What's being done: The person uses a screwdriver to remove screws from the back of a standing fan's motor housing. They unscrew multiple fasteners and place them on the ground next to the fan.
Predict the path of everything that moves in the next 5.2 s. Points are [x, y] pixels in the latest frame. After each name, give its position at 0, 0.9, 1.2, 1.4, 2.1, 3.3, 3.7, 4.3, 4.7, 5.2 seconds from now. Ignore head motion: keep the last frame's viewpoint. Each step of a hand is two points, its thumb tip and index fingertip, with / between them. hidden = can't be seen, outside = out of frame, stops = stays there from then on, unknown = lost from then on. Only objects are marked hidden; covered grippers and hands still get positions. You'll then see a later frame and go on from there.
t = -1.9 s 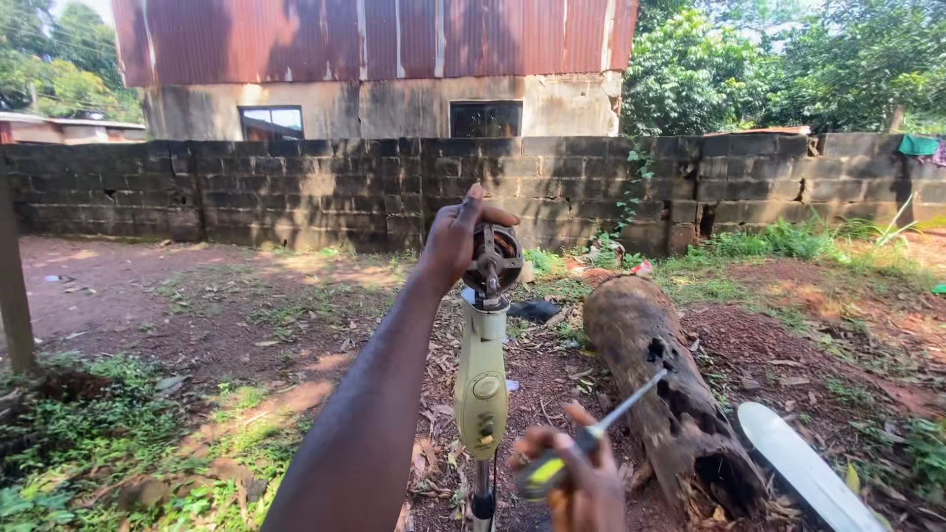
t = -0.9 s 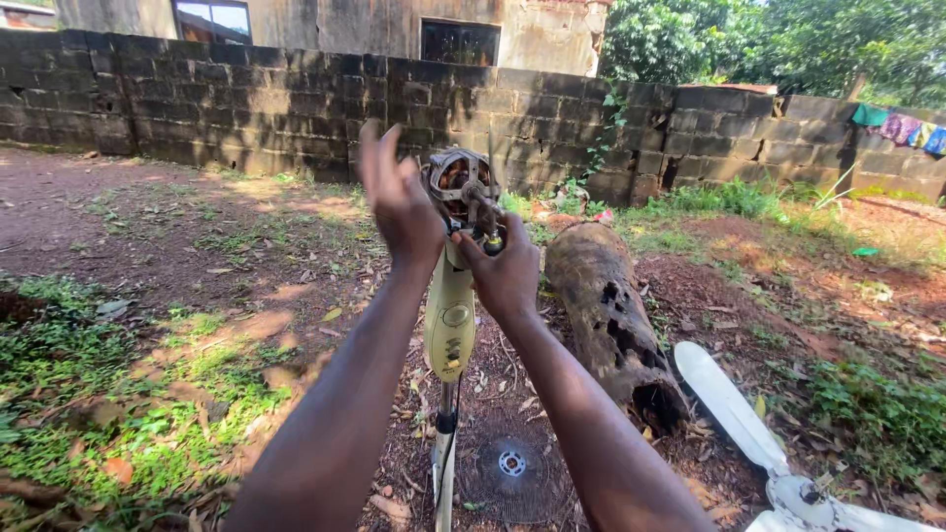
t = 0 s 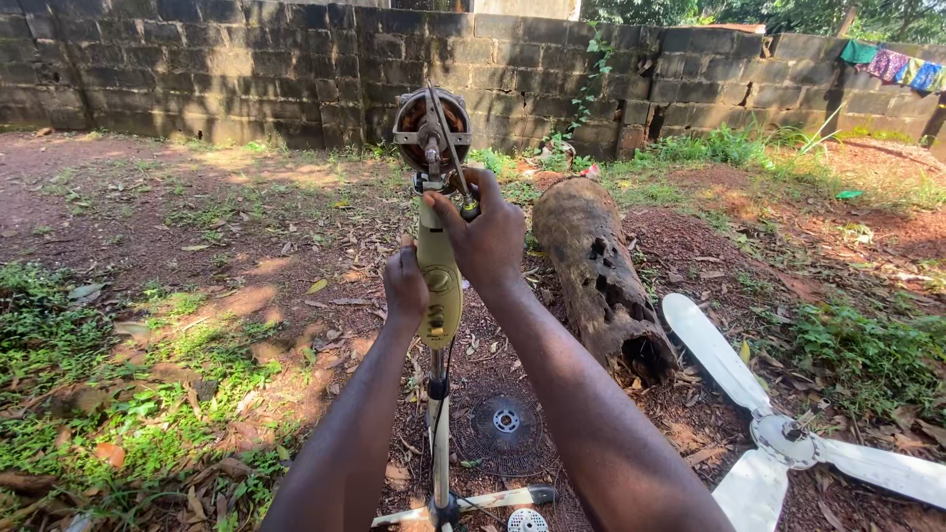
black and yellow screwdriver: [466, 197] [494, 307] [511, 294] [513, 322] [509, 364] [451, 290] [470, 302] [486, 308] [481, 305] [485, 313]
standing fan with beige housing: [438, 281] [443, 270] [439, 270] [446, 259] [435, 259] [442, 269] [439, 265] stops
left hand: [403, 237]/[430, 265] [420, 285]/[424, 268] [422, 277]/[410, 258] [448, 278]/[434, 273] [434, 267]/[425, 268] [431, 265]/[421, 248] [434, 276]/[418, 248] [426, 303]/[411, 268] [435, 310]/[412, 277] [438, 320]/[413, 280]
right hand: [427, 197]/[462, 177] [467, 290]/[474, 280] [482, 277]/[486, 279] [484, 315]/[485, 319] [496, 361]/[477, 382] [437, 288]/[440, 280] [439, 284]/[446, 285] [451, 302]/[465, 280] [444, 308]/[464, 268] [453, 316]/[468, 271]

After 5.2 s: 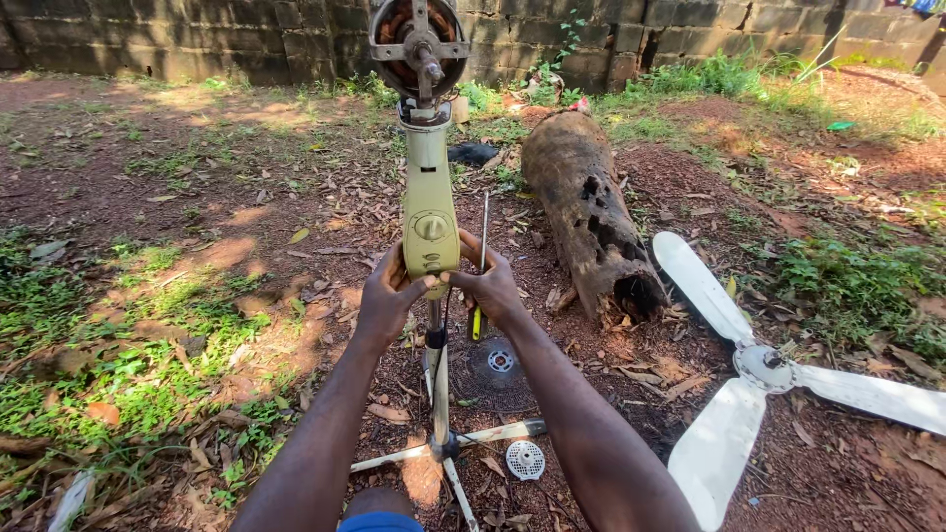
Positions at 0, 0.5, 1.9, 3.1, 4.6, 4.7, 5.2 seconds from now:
black and yellow screwdriver: [480, 270] [476, 270] [474, 276] [437, 245] [470, 219] [465, 242] [475, 221]
standing fan with beige housing: [430, 220] [429, 223] [427, 221] [425, 218] [418, 200] [418, 204] [421, 209]
left hand: [433, 279]/[405, 239] [426, 273]/[406, 248] [431, 290]/[400, 243] [414, 259]/[406, 230] [440, 266]/[402, 239] [429, 268]/[406, 238] [453, 257]/[414, 250]
right hand: [448, 274]/[461, 228] [439, 271]/[454, 233] [439, 287]/[454, 238] [400, 248]/[446, 233] [426, 238]/[431, 215] [419, 248]/[437, 211] [437, 244]/[437, 229]

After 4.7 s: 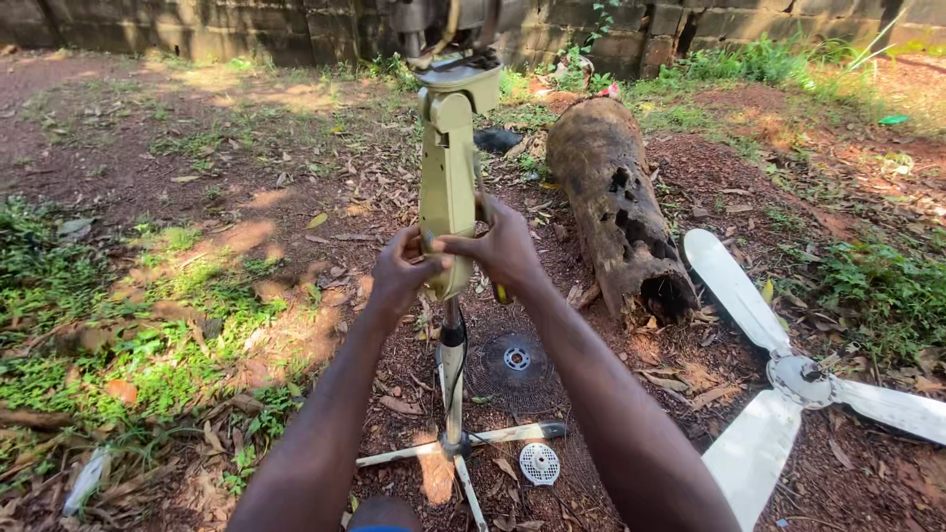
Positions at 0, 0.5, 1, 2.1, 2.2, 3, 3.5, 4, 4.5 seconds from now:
black and yellow screwdriver: [492, 236] [505, 215] [508, 234] [498, 363] [478, 327] [471, 347] [475, 341] [477, 339] [473, 333]
standing fan with beige housing: [448, 199] [452, 205] [459, 207] [441, 191] [447, 179] stops
left hand: [453, 263]/[429, 228] [479, 252]/[437, 243] [468, 252]/[444, 231] [430, 292]/[420, 274] [412, 290]/[415, 277] [434, 277]/[441, 278] [436, 274]/[444, 277] stops
right hand: [443, 242]/[463, 202] [463, 238]/[463, 221] [462, 235]/[474, 204] [476, 375]/[471, 343] [452, 372]/[459, 321] [481, 358]/[469, 347] [488, 348]/[471, 342] [501, 347]/[474, 344] [481, 391]/[487, 339]

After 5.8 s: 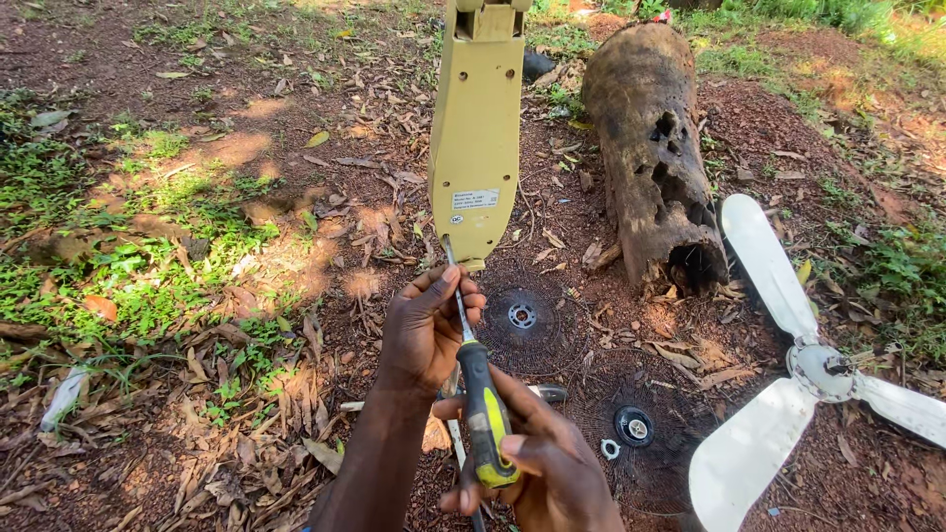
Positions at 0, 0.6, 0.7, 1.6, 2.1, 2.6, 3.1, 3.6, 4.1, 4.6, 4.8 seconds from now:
black and yellow screwdriver: [470, 341] [482, 343] [473, 337] [471, 341] [486, 334] [485, 329] [473, 337] stops
left hand: [445, 271]/[458, 271] [455, 279]/[462, 279] [447, 278]/[458, 277] [453, 283]/[470, 268] [449, 281]/[476, 261] [455, 280]/[470, 282] [454, 283]/[467, 277] [440, 280]/[463, 269] [442, 282]/[465, 263] [446, 280]/[459, 276] [444, 282]/[466, 269]
right hand: [500, 434]/[474, 366] [495, 440]/[473, 389] [475, 429]/[498, 369] [461, 436]/[462, 407] [489, 415]/[492, 397] [474, 415]/[521, 357] [473, 431]/[463, 404] [479, 417]/[475, 406] [450, 438]/[487, 383] [454, 435]/[487, 389] [460, 424]/[502, 370]

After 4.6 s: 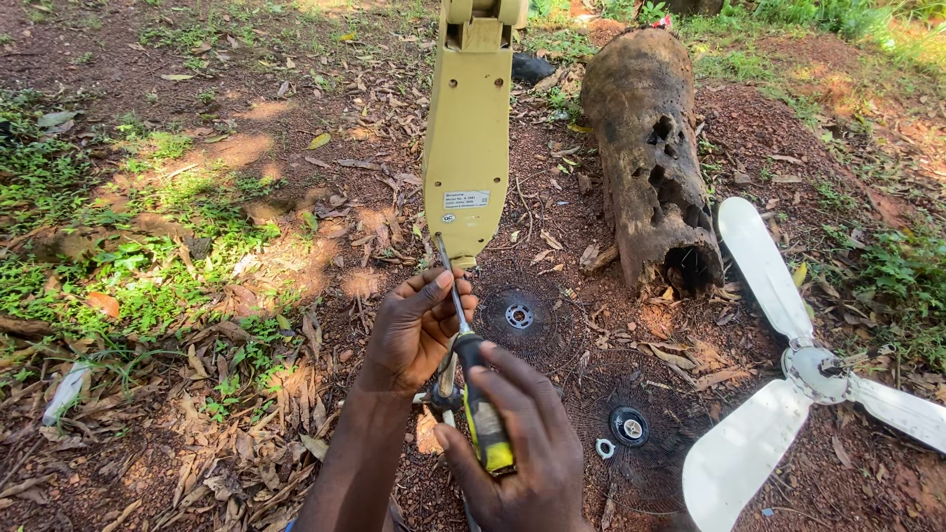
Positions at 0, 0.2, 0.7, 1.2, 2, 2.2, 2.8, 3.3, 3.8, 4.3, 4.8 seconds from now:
left hand: [441, 277]/[455, 274] [439, 278]/[461, 266] [438, 276]/[458, 276] [434, 273]/[462, 267] [436, 280]/[460, 257] [434, 275]/[452, 267] [433, 276]/[447, 250] [438, 275]/[462, 265] [439, 277]/[456, 267] [423, 272]/[439, 249] [415, 269]/[434, 246]
right hand: [446, 426]/[478, 381] [451, 415]/[494, 363] [440, 423]/[484, 364] [464, 420]/[478, 371] [451, 429]/[489, 370] [457, 434]/[467, 380] [443, 429]/[473, 385] [465, 412]/[506, 355] [453, 427]/[468, 390] [457, 426]/[465, 402] [463, 431]/[468, 413]

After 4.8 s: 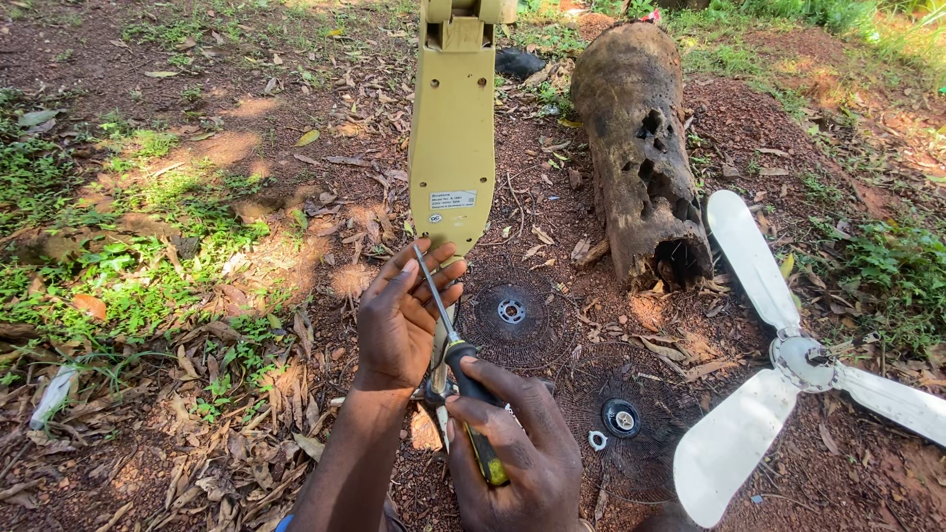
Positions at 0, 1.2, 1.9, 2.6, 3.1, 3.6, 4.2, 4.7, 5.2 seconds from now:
black and yellow screwdriver: [455, 341] [496, 252] [499, 255] [503, 254] [527, 260] [556, 263] [577, 288] [589, 285] [589, 294]
small metal screw: hidden hidden hidden [433, 236] [454, 245] [470, 270] [501, 289] [511, 289] [537, 307]
left hand: [407, 265]/[426, 241] [414, 262]/[425, 238] [419, 263]/[428, 237] [421, 262]/[430, 246] [434, 268]/[446, 250] [457, 276]/[462, 268] [487, 290]/[496, 286] [493, 295]/[503, 285] [525, 304]/[530, 305]
right hand: [457, 426]/[461, 408] [442, 252]/[439, 234] [443, 252]/[441, 237] [440, 250]/[438, 244] [456, 257]/[457, 252] [483, 274]/[479, 267] [506, 297]/[506, 289] [522, 294]/[517, 288] [545, 314]/[543, 309]

